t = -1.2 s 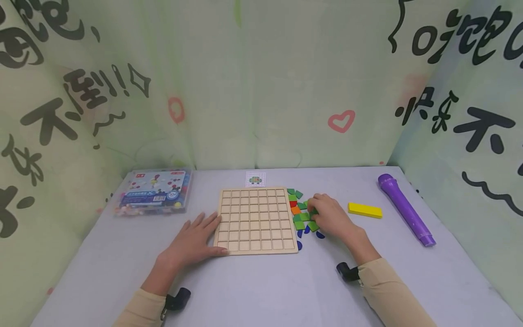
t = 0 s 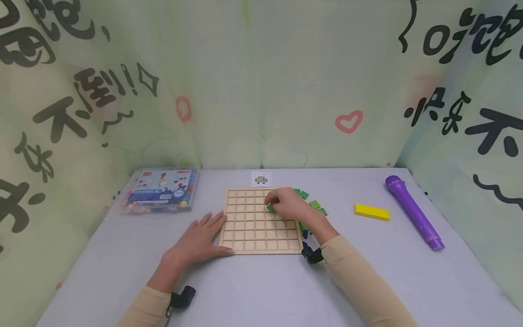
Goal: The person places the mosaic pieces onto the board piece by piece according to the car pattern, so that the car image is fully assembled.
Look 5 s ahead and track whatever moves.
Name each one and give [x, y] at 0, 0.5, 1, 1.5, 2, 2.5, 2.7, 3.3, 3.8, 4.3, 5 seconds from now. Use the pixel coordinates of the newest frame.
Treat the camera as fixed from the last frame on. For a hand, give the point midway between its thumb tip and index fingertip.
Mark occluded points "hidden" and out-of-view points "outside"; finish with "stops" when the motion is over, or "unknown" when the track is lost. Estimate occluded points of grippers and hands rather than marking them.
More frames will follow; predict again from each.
dark green quarter-circle tile: [270, 208] [250, 205] stops
light green square tile: [298, 198] [298, 198] [298, 198] [298, 198] [298, 198] [298, 198] [298, 198] [298, 196] [297, 198] [274, 200] [259, 207]
right hand: [276, 203] [256, 202] [256, 203] [258, 205] [269, 204] [300, 198] [305, 198] [305, 195] [306, 195] [281, 197] [267, 204]

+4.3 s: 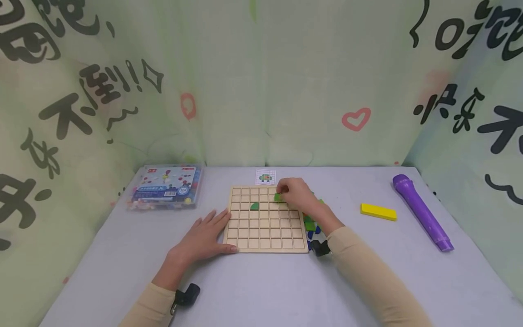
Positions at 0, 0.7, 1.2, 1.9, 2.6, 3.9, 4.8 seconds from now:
light green square tile: [279, 198] [263, 206] stops
dark green quarter-circle tile: [301, 189] [301, 189] [301, 189] [301, 187] [292, 189] [271, 205] [273, 205]
right hand: [285, 196] [271, 202] [278, 200] [306, 187] [298, 186] [279, 206] [317, 191]

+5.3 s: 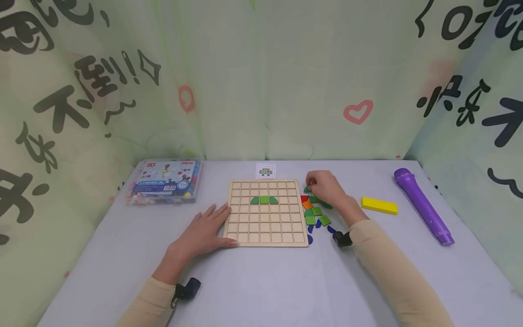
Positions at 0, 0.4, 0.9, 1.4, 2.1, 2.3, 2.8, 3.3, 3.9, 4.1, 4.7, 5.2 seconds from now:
dark green quarter-circle tile: [307, 189] [277, 193] [246, 206] stops
light green square tile: [321, 197] [321, 197] [321, 197] [321, 197] [321, 197] [320, 197] [320, 196] [320, 198] [312, 195] [298, 197] [264, 206] [253, 208]
right hand: [313, 186] [284, 189] [255, 201] [253, 207] [277, 199] [292, 197] [325, 194] [328, 195] [319, 193] [305, 195] [270, 201] [262, 204]

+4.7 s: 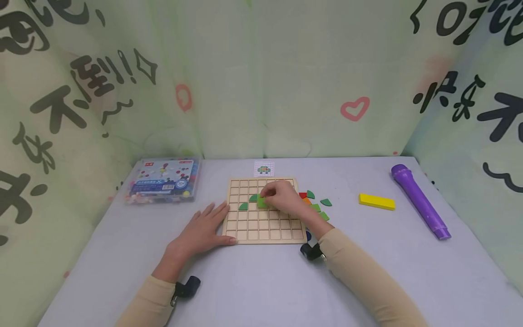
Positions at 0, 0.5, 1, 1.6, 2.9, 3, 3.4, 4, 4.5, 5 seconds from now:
orange square tile: [306, 201] [306, 201] [306, 201] hidden [305, 200] [305, 199] [292, 196] [263, 204] stops
right hand: [269, 199] [261, 202] [265, 203] [302, 196] [311, 200] [310, 199] [298, 195] [271, 200] [277, 202] [305, 190]

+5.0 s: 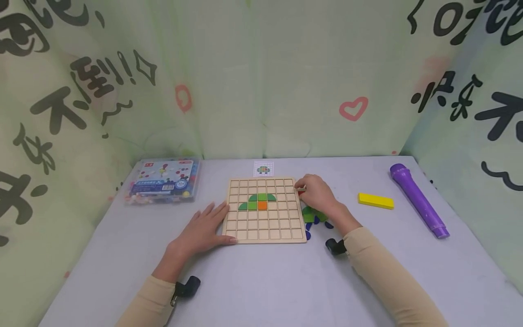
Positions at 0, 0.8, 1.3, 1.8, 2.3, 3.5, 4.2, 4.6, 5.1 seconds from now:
red quarter-circle tile: [303, 196] [304, 198] [302, 197] [289, 198] [272, 203] stops
dark green quarter-circle tile: [311, 192] [311, 192] [311, 192] [311, 192] [311, 192] [311, 189] [296, 195] [283, 204] [281, 205]
right hand: [304, 190] [310, 200] [309, 197] [295, 196] [280, 201] [314, 190] [300, 192] [289, 201] [290, 205]

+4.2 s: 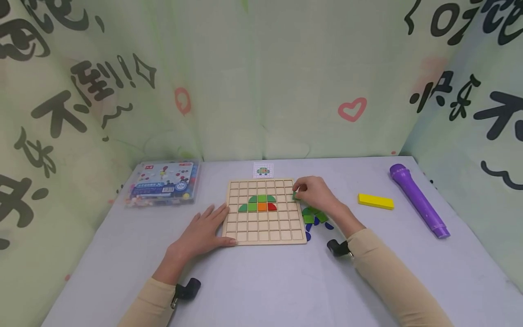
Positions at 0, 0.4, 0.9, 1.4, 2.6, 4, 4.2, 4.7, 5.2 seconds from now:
dark green quarter-circle tile: [296, 196] [283, 205] stops
dark green quarter-circle tile: [326, 202] [326, 202] [326, 202] hidden [278, 201] [242, 216] stops
right hand: [300, 193] [289, 202] [290, 206] [320, 196] [284, 202] [250, 214] [250, 214] [255, 211] [280, 205]

